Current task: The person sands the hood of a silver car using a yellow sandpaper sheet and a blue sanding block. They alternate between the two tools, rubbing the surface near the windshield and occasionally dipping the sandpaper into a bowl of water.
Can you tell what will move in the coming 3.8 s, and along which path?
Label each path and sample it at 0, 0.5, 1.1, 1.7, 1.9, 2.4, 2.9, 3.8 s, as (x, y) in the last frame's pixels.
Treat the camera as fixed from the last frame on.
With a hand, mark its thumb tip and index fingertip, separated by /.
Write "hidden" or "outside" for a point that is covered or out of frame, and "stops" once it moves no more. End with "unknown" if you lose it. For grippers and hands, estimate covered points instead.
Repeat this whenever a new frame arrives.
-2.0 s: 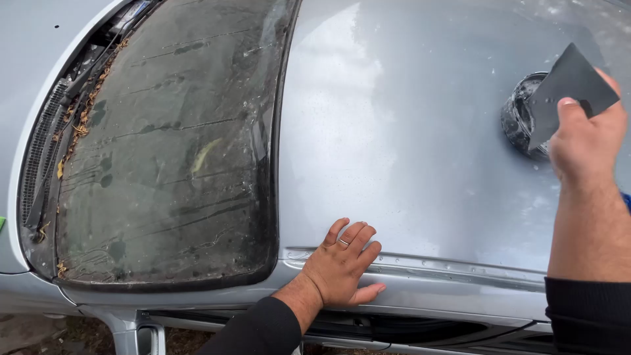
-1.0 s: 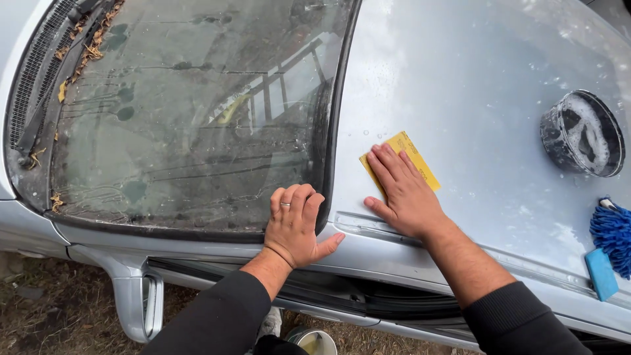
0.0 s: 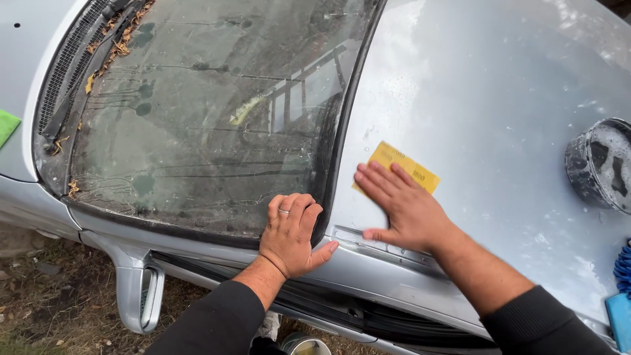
yellow-backed sandpaper sheet: (397, 176) (392, 150) (377, 145) (380, 162) (377, 207) (385, 144) (393, 123) (397, 142)
right hand: (360, 235)/(357, 168) (353, 206)/(354, 143) (351, 215)/(340, 155) (353, 247)/(340, 177) (352, 281)/(340, 203) (349, 208)/(344, 145) (343, 177)/(353, 113) (352, 197)/(360, 132)

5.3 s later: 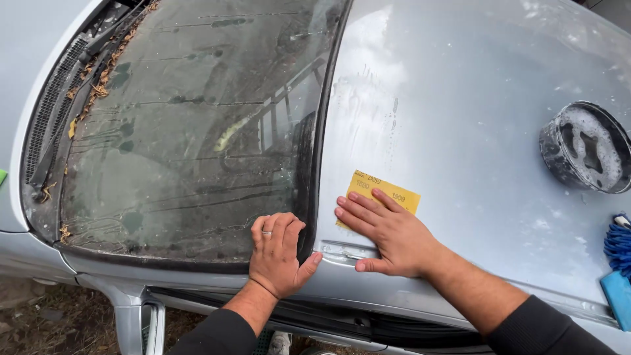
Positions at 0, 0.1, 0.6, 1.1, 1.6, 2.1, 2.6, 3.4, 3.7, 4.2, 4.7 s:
yellow-backed sandpaper sheet: (380, 205) (370, 174) (366, 205) (396, 225) (372, 221) (393, 167) (379, 196) (370, 199) (372, 167) (374, 135) (383, 67)
left hand: (319, 252)/(300, 223) (318, 250)/(299, 222) (318, 257)/(298, 227) (317, 258)/(297, 229) (321, 258)/(302, 228) (322, 261)/(299, 232) (322, 265)/(301, 235) (324, 264)/(304, 235) (328, 269)/(306, 238) (328, 271)/(307, 240) (331, 266)/(309, 236)
right hand: (352, 271)/(338, 209) (339, 229)/(330, 172) (349, 282)/(326, 214) (381, 297)/(358, 234) (355, 292)/(331, 230) (359, 220)/(350, 163) (349, 253)/(337, 193) (339, 254)/(329, 197) (334, 207)/(333, 153) (332, 185)/(332, 135) (343, 102)/(350, 64)

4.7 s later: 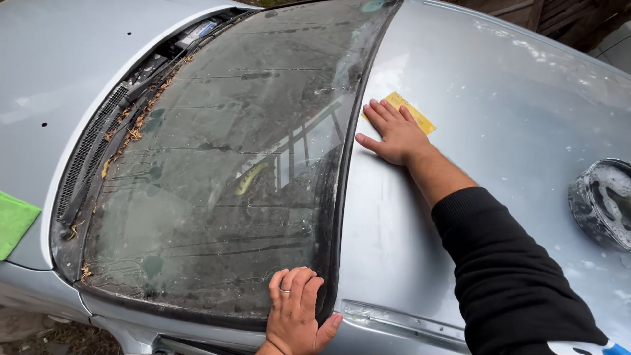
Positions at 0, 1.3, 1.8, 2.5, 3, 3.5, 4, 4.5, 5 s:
yellow-backed sandpaper sheet: (400, 116) (392, 135) (403, 114) (409, 150) (424, 109) (416, 171) (402, 248) (411, 266) (458, 267)
left hand: (342, 315)/(320, 281) (318, 288)/(321, 284) (339, 305)/(316, 275) (337, 305)/(314, 274) (340, 309)/(314, 278) (327, 314)/(306, 281) stops
right hand: (359, 148)/(368, 111) (360, 165)/(360, 121) (364, 144)/(368, 105) (373, 195)/(371, 146) (381, 138)/(387, 101) (367, 213)/(372, 162) (351, 314)/(354, 248) (373, 324)/(384, 266) (492, 316)/(496, 308)

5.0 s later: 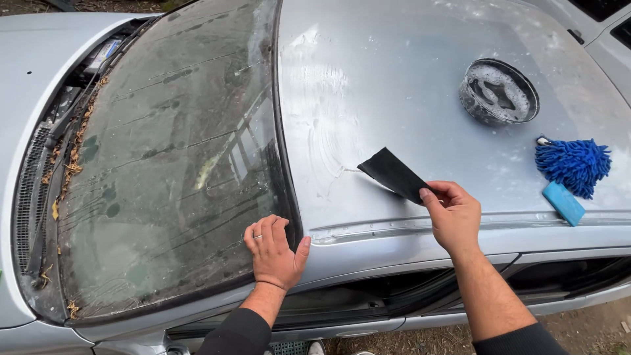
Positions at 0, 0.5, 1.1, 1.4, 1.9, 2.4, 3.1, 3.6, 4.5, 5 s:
yellow-backed sandpaper sheet: (396, 176) (526, 110) (495, 99) (532, 88) (482, 90) (464, 143) (351, 197) stops
blue sanding block: (563, 202) (563, 202) (563, 202) (563, 202) (563, 202) (563, 202) (563, 202) (554, 193) (438, 205) (417, 219)
left hand: (309, 239)/(287, 222) (312, 242)/(291, 224) (322, 245)/(301, 226) (315, 244)/(295, 225) (315, 241)/(292, 223) (316, 234)/(295, 217) (312, 236)/(287, 219) (309, 237)/(289, 218) (329, 241)/(310, 218) (337, 224)/(344, 217)
right hand: (421, 192)/(422, 187) (553, 121)/(567, 125) (500, 115)/(503, 104) (545, 79)/(555, 79) (492, 103)/(496, 96) (472, 143)/(477, 136) (354, 229)/(354, 201) (547, 195)/(574, 193) (444, 208)/(446, 189) (408, 229)/(414, 200)

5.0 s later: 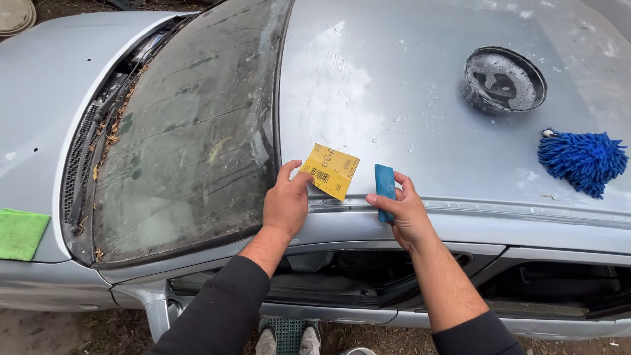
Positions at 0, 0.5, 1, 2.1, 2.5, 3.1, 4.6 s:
yellow-backed sandpaper sheet: (329, 171) (326, 168) (318, 188) (324, 203) (335, 205) (360, 238) (490, 79)
blue sanding block: (385, 192) (343, 194) (326, 191) (320, 198) (339, 208) (369, 233) (485, 75)
left hand: (305, 190)/(312, 184) (330, 187)/(316, 164) (304, 198)/(324, 184) (304, 217)/(309, 182) (320, 211)/(333, 185) (375, 271)/(353, 199) (295, 206)/(271, 175)
right hand: (370, 198)/(386, 175) (342, 194)/(340, 174) (321, 215)/(326, 183) (323, 229)/(321, 207) (334, 234)/(336, 205) (362, 265)/(355, 216) (476, 90)/(494, 73)

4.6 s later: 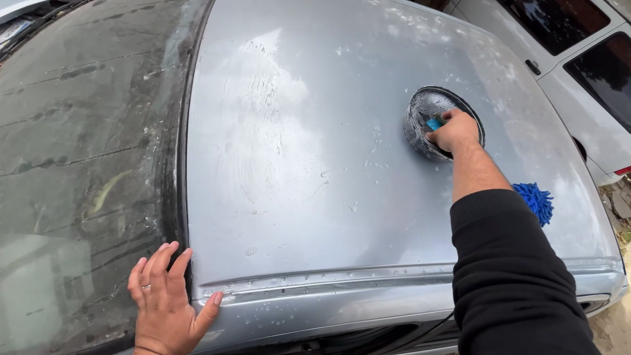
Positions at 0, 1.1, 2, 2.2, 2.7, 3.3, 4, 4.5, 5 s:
yellow-backed sandpaper sheet: (437, 124) (223, 231) (197, 261) (203, 209) (197, 256) (195, 232) (200, 259) (199, 215) (217, 262)
blue sanding block: (435, 124) (218, 233) (196, 263) (203, 210) (196, 257) (195, 233) (200, 261) (198, 216) (216, 263)
left hand: (219, 293)/(185, 252) (207, 288)/(166, 250) (201, 289)/(162, 252) (203, 289)/(163, 253) (200, 284)/(159, 249) (201, 287)/(160, 252) (188, 288)/(167, 250) stops
right hand: (425, 138)/(442, 121) (207, 256)/(209, 220) (184, 277)/(187, 245) (188, 224)/(197, 199) (181, 282)/(185, 247) (180, 257)/(183, 225) (183, 286)/(190, 249) (182, 244)/(189, 215) (199, 276)/(206, 245)

